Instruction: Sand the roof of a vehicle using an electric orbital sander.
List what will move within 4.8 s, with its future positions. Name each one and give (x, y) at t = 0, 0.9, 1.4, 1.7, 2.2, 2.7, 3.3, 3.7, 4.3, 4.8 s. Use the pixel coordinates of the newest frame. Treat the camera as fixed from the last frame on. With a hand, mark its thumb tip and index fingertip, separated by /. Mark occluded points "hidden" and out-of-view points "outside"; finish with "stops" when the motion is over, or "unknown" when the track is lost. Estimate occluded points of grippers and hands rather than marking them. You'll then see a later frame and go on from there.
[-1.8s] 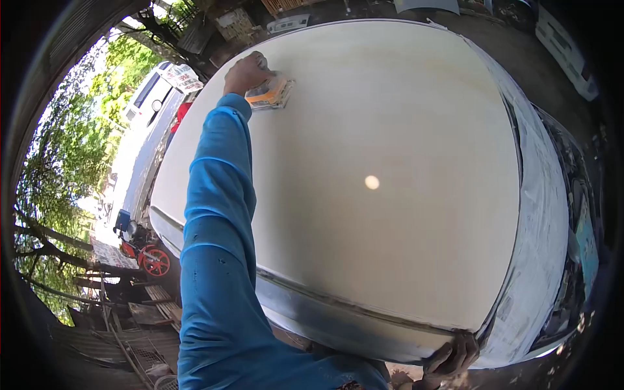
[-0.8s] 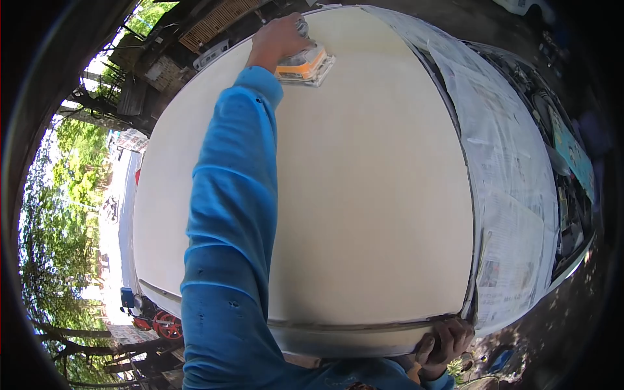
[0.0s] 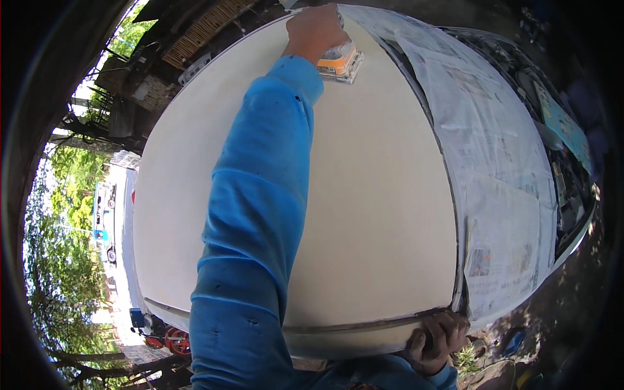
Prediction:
orange and grey electric sander: (337, 56) (217, 113) (284, 112) (283, 74) (359, 187) (295, 153) (370, 281) (377, 196) (423, 214) (263, 286)
black power cord: hidden (241, 317) (245, 322) (271, 352) (276, 349) (267, 324) (300, 379) (299, 346) (325, 348) (270, 372)
left hand: (343, 33)/(330, 21) (216, 101)/(199, 78) (287, 100)/(274, 59) (290, 61)/(275, 31) (360, 180)/(369, 118) (294, 139)/(287, 88) (359, 282)/(388, 244) (379, 184)/(396, 129) (429, 204)/(461, 151) (255, 283)/(232, 245)
right hand: (419, 334)/(427, 322) (422, 330)/(430, 319) (425, 327)/(432, 315) (422, 329)/(430, 315) (423, 325)/(431, 312) (423, 323)/(431, 309) (424, 322)/(432, 312) (425, 321)/(433, 316) (425, 321)/(432, 319) (429, 316)/(434, 304)

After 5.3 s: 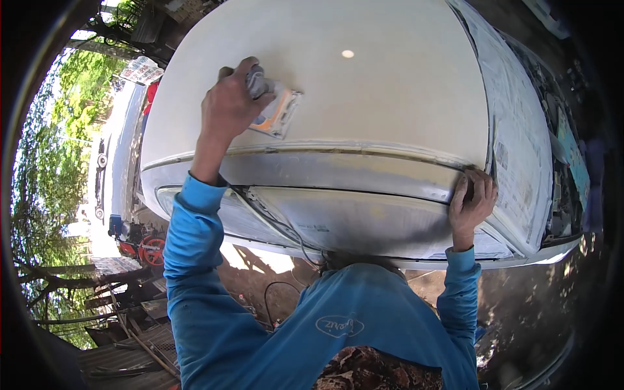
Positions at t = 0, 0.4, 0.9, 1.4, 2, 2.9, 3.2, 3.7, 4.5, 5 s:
orange and grey electric sander: (272, 104) (388, 107) (240, 118) (297, 113) (475, 105) (316, 43) (377, 11) (334, 45) (345, 41) (380, 27)
black power cord: (275, 223) (266, 225) (257, 227) (275, 237) (398, 220) (347, 185) (352, 195) (309, 218) (359, 240) (383, 211)
left hand: (269, 95)/(255, 63) (434, 117)/(441, 88) (237, 110)/(220, 83) (290, 104)/(280, 67) (470, 126)/(477, 76) (319, 256)/(318, 254) (301, 272)/(299, 271) (246, 290)/(254, 293) (299, 311)/(304, 314) (297, 269)/(296, 263)
right hand: (466, 179)/(468, 171) (469, 176)/(471, 170) (472, 177)/(473, 172) (470, 177)/(472, 173) (438, 117)/(487, 90) (299, 42)/(300, 28) (364, 12)/(372, 1) (320, 42)/(320, 31) (335, 39)/(329, 29) (371, 25)/(378, 7)

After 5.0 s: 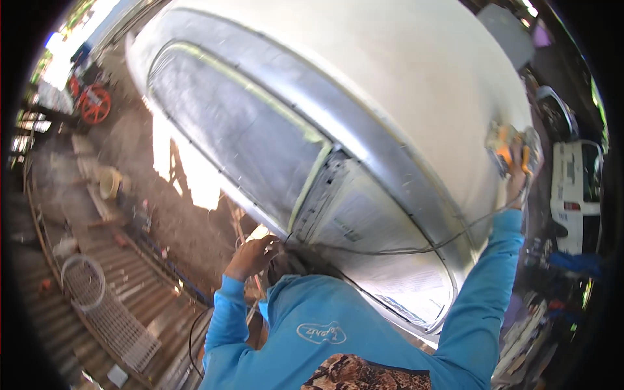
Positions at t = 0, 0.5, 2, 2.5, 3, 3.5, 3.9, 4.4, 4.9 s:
orange and grey electric sander: (513, 149) (507, 104) (518, 101) (488, 72) (530, 142) (492, 79) (528, 164) (519, 114) (520, 158)
black power cord: (400, 252) (430, 236) hidden (465, 185) (465, 253) (473, 190) (464, 254) (473, 225) (476, 245)
left hand: (278, 248)/(277, 239) (338, 56)/(339, 51) (349, 23)/(347, 17) (337, 17)/(335, 14) (340, 24)/(339, 19) (326, 21)/(326, 18) (326, 21)/(325, 19) (324, 20)/(322, 18) (320, 18)/(318, 17)
right hand: (513, 144)/(524, 139) (505, 93)/(523, 96) (519, 91)/(523, 88) (491, 70)/(494, 70) (532, 132)/(535, 136) (489, 76)/(509, 75) (529, 156)/(532, 158) (518, 103)/(529, 112) (518, 151)/(528, 153)

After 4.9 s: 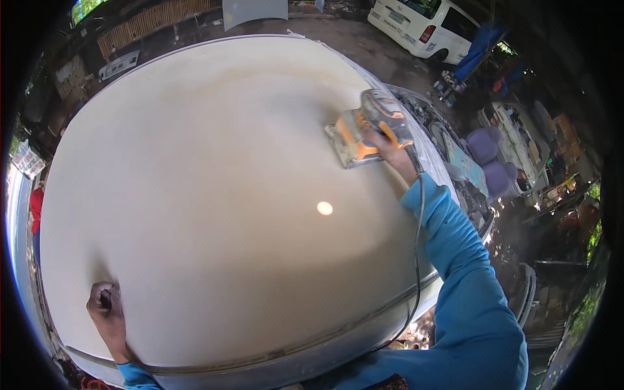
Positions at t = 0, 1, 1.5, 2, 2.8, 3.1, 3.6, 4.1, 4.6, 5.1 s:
orange and grey electric sander: (369, 130) (228, 146) (334, 129) (387, 122) (249, 124) (203, 153) (243, 125) (214, 111) (158, 197) (318, 129)
black power cord: (417, 268) (331, 293) (347, 273) (419, 246) (346, 253) (303, 282) (278, 359) (231, 310) (225, 363) (303, 325)
left hand: (112, 289)/(111, 290) (149, 243)/(127, 220) (361, 110)/(351, 89) (420, 124)/(416, 115) (269, 102)/(260, 87) (209, 128)/(198, 107) (251, 106)/(244, 80) (220, 89)/(216, 69) (156, 177)/(144, 149) (324, 109)/(324, 87)
right hand: (359, 131)/(370, 109) (215, 156)/(236, 108) (322, 127)/(340, 95) (382, 124)/(389, 109) (246, 135)/(249, 106) (320, 187)/(322, 145) (383, 214)/(387, 190) (387, 219)/(390, 196) (382, 224)/(384, 202) (389, 222)/(388, 202)

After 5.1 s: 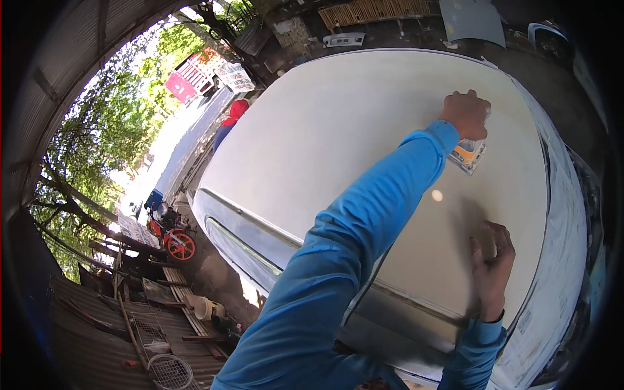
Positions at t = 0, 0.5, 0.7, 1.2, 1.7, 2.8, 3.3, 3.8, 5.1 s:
orange and grey electric sander: (468, 146) (396, 114) (356, 129) (446, 184) (465, 134) (470, 187) (407, 120) (383, 182) (395, 180)
black power cord: (369, 283) (370, 267) (339, 267) (349, 294) (399, 263) (382, 274) (349, 242) (326, 283) (345, 281)
left hand: (475, 131)/(481, 114) (400, 99)/(400, 83) (362, 115)/(362, 99) (455, 166)/(463, 147) (474, 118)/(478, 102) (473, 175)/(484, 152) (415, 107)/(414, 88) (383, 168)/(388, 143) (405, 154)/(407, 122)

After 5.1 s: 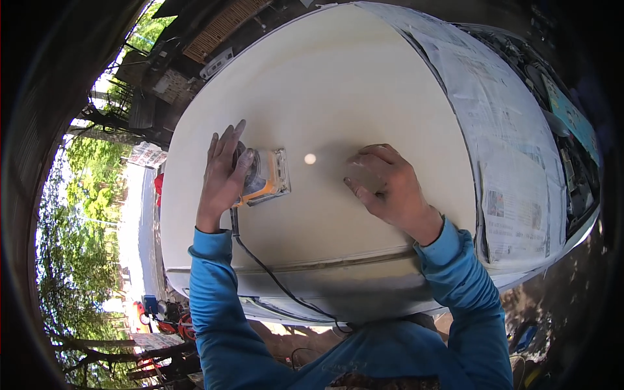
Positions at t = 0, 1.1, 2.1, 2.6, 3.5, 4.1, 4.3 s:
orange and grey electric sander: (260, 175) (235, 144) (279, 90) (281, 150) (405, 179) (264, 142) (245, 148)
black power cord: (275, 280) (270, 254) (306, 220) (342, 248) (382, 290) (295, 230) (290, 221)
left hand: (251, 150)/(242, 122) (226, 119)/(225, 113) (278, 66)/(277, 62) (263, 112)/(259, 94) (209, 225)/(203, 216) (319, 277)/(290, 255) (329, 277)/(305, 250)
right hand: (352, 183)/(353, 165) (358, 176)/(360, 159) (365, 176)/(366, 158) (356, 145)/(361, 105) (403, 175)/(405, 132) (266, 134)/(237, 117) (244, 140)/(219, 127)

